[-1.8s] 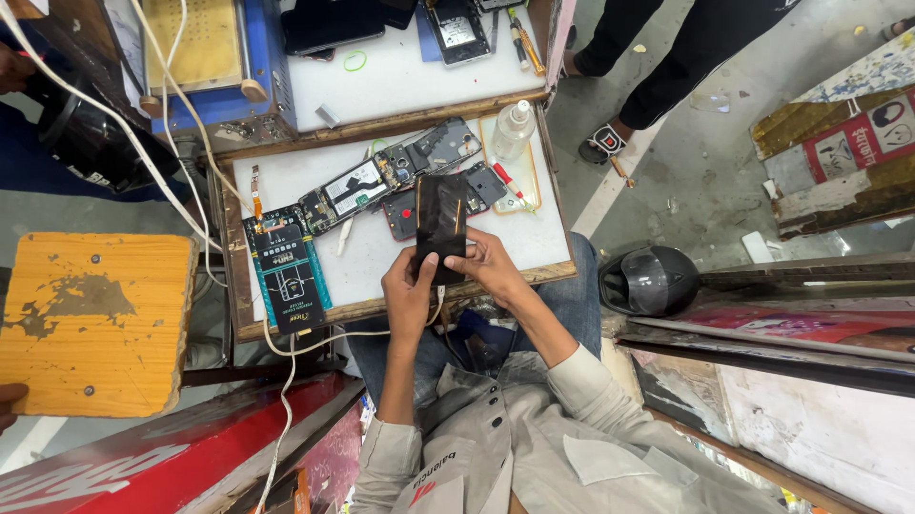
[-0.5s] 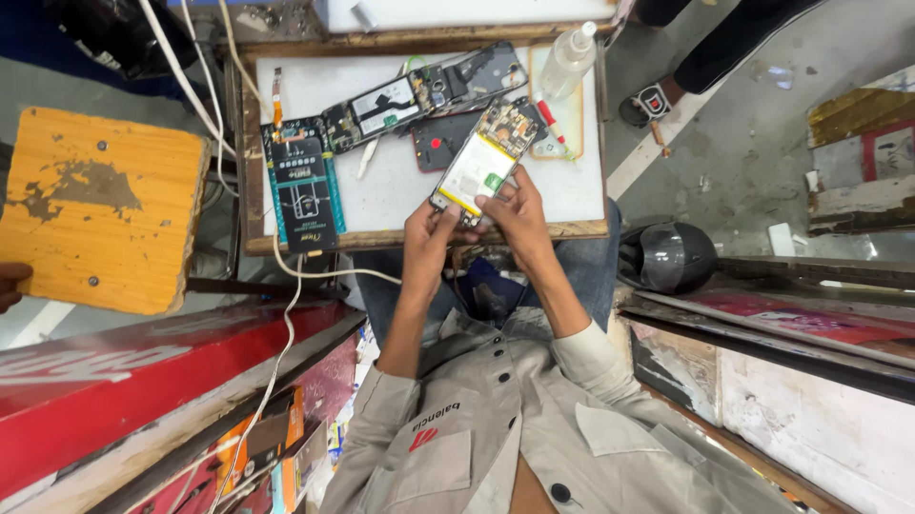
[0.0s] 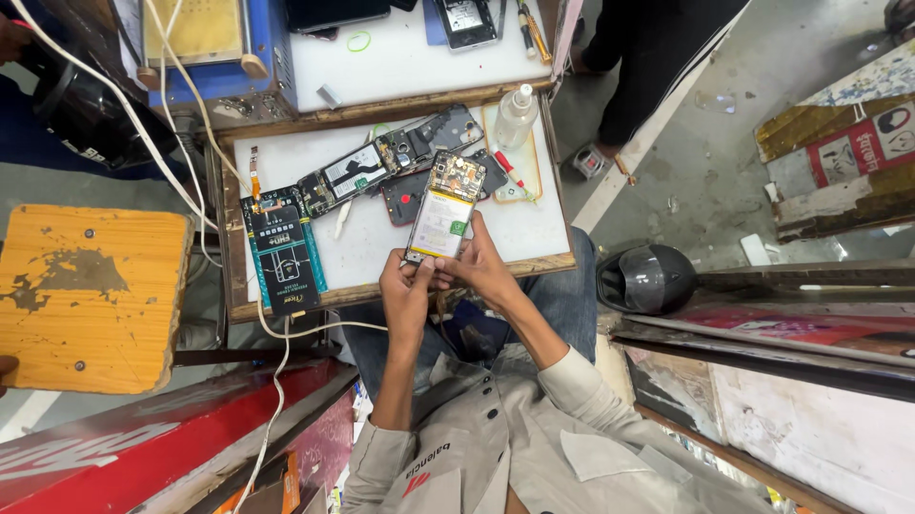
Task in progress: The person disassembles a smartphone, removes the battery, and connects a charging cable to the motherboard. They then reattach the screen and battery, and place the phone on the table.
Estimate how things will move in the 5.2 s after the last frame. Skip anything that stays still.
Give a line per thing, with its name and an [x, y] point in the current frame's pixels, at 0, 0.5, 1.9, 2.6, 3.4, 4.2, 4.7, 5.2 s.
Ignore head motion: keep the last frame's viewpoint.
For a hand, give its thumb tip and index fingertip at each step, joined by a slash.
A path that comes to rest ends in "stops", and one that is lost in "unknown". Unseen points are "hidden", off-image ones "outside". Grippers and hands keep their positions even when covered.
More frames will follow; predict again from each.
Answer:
opened smartphone with yellow-edged battery: [445, 214] [443, 209] [441, 201] [439, 203] [447, 198] [460, 196] [466, 196] [473, 203]
left hand: [430, 257]/[428, 256] [426, 252]/[430, 250] [430, 248]/[426, 243] [431, 250]/[426, 245] [437, 247]/[434, 237] [444, 245]/[441, 237] stops
right hand: [438, 261]/[450, 210] [444, 259]/[456, 201] [442, 252]/[447, 204] [443, 254]/[449, 209] [455, 251]/[456, 208] [462, 245]/[468, 205] [466, 244]/[471, 199] [498, 184]/[495, 175]

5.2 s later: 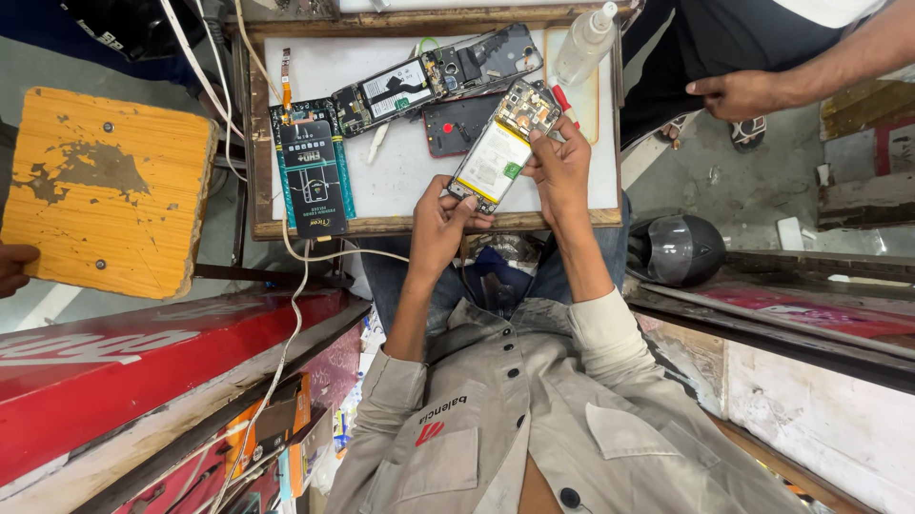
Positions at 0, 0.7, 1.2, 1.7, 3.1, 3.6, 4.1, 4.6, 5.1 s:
opened smartphone with yellow-edged battery: [503, 148] [514, 157] [519, 160] [498, 172] [489, 175] [504, 170] [513, 164] [513, 166] [508, 182]
white charging cable: [360, 251] [361, 251] [370, 235] [365, 243] [361, 245] [363, 241] [365, 242] [359, 243] [337, 241]
left hand: [472, 195]/[470, 184] [478, 201]/[475, 186] [464, 196]/[475, 190] [446, 194]/[459, 186] [436, 190]/[446, 186] [451, 200]/[460, 197] [460, 218]/[462, 208] [474, 210]/[455, 184] [453, 219]/[454, 204]
right hand: [533, 130]/[531, 120] [537, 136]/[545, 118] [549, 151]/[552, 135] [528, 174]/[531, 151] [516, 190]/[520, 163] [478, 205]/[476, 184] [504, 187]/[496, 168] [504, 194]/[497, 174] [580, 160]/[524, 141]

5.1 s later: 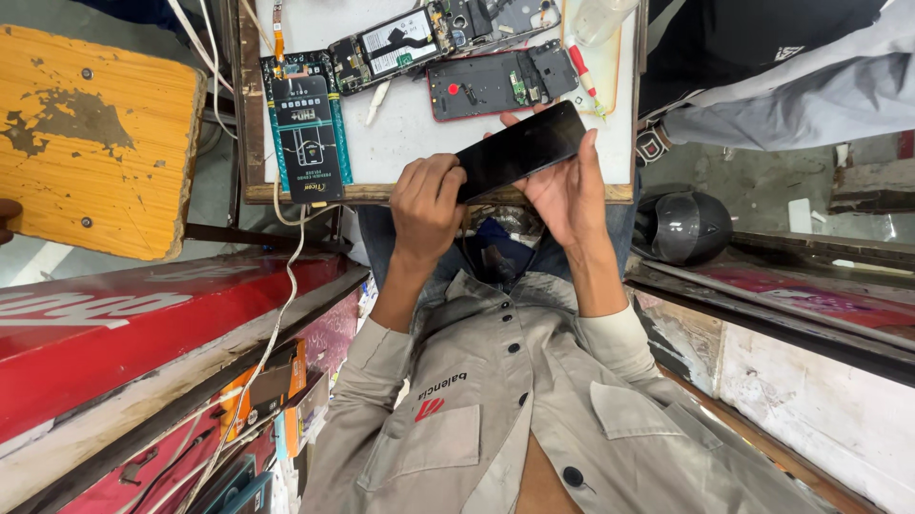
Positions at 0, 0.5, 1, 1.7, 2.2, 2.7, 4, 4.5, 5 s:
opened smartphone with yellow-edged battery: [515, 151] [510, 143] [510, 130] [509, 137] stops
white charging cable: [332, 207] [356, 218] [361, 206] [362, 209] [364, 208] [353, 208] stops
left hand: [455, 189]/[456, 172] [462, 186]/[455, 145] [493, 255]/[493, 197] outside [575, 278]/[582, 248] [478, 204]/[447, 133] [481, 201]/[450, 140] [480, 201]/[449, 143] [480, 200]/[443, 150]
right hand: [594, 130]/[535, 107] [581, 112]/[528, 90] [578, 94]/[521, 82] [576, 98]/[521, 86] [577, 98]/[519, 89] stops

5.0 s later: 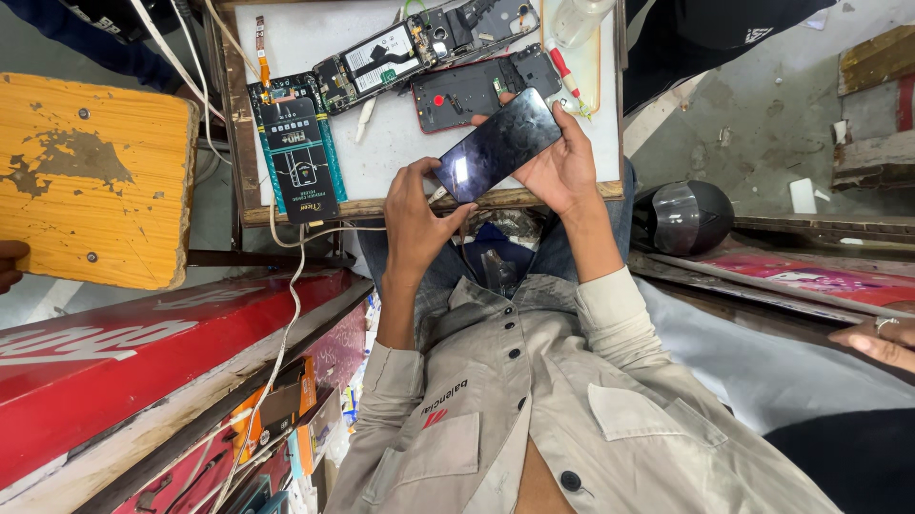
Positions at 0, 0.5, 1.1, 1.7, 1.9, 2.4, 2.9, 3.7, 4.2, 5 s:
opened smartphone with yellow-edged battery: [496, 147] [495, 145] [495, 149] [481, 132] [489, 140] [488, 146] [495, 147] [512, 146] [497, 155] [491, 147]
left hand: [476, 208]/[436, 161] [475, 206]/[433, 159] [477, 204]/[446, 156] [454, 154]/[450, 148] [464, 158]/[463, 162] [465, 161]/[466, 162] [472, 162]/[472, 159] [472, 179]/[457, 137] [458, 201]/[436, 128] [426, 162]/[428, 151]
right hand: [558, 99]/[501, 97] [558, 100]/[500, 95] [555, 103]/[499, 99] [505, 144]/[498, 121] [505, 145]/[498, 127] [506, 144]/[497, 132] [523, 139]/[506, 134] [544, 138]/[552, 93] [538, 150]/[544, 111] [539, 140]/[551, 107]

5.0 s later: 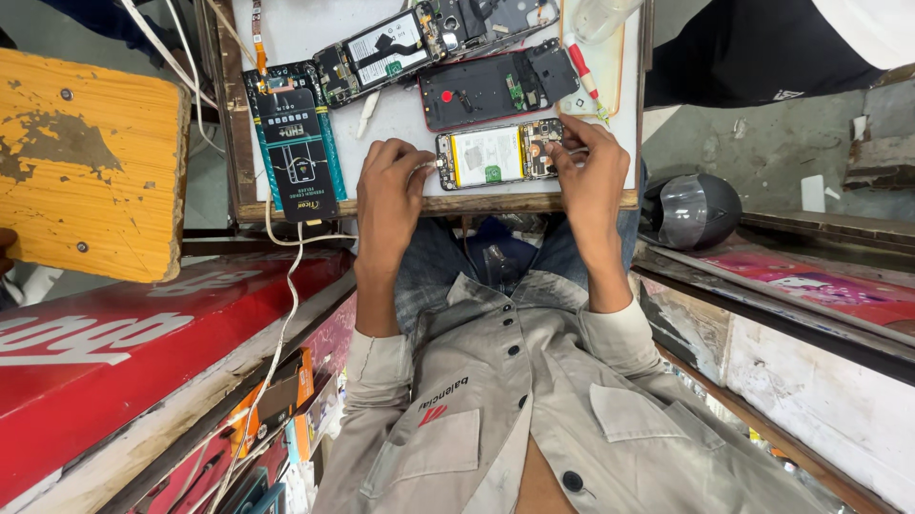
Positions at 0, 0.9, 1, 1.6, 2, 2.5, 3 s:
left hand: [430, 169]/[432, 156] [432, 170]/[430, 155] [431, 168]/[430, 155] [424, 168]/[427, 158] [426, 168]/[427, 158] [422, 167]/[426, 158] [420, 213]/[418, 200]
right hand: [550, 147]/[565, 112] [453, 194]/[440, 168] [454, 195]/[441, 168] [456, 194]/[442, 170] [457, 194]/[443, 170] [461, 194]/[444, 169] [466, 195]/[446, 167]

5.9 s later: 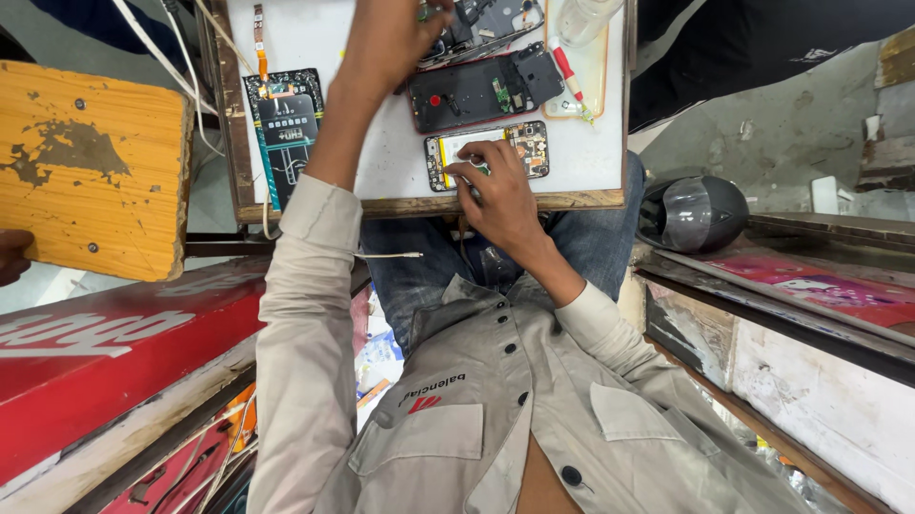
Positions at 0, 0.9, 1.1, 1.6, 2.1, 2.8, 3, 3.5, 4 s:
small black phone speaker module: hidden [471, 8] [460, 12] [475, 156] [481, 137] [535, 140] [535, 139] [474, 33] hidden
left hand: [452, 28]/[449, 15] [498, 3]/outside [486, 7]/outside [464, 157]/[462, 140] [467, 131]/[472, 135] unknown
right hand: [460, 180]/[451, 170] [465, 184]/[456, 174] [468, 185]/[459, 177] [483, 165]/[479, 153] [504, 148]/[492, 157] [555, 143]/[546, 181] [555, 139]/[542, 176] [544, 152]/[524, 160] [571, 157]/[562, 153]

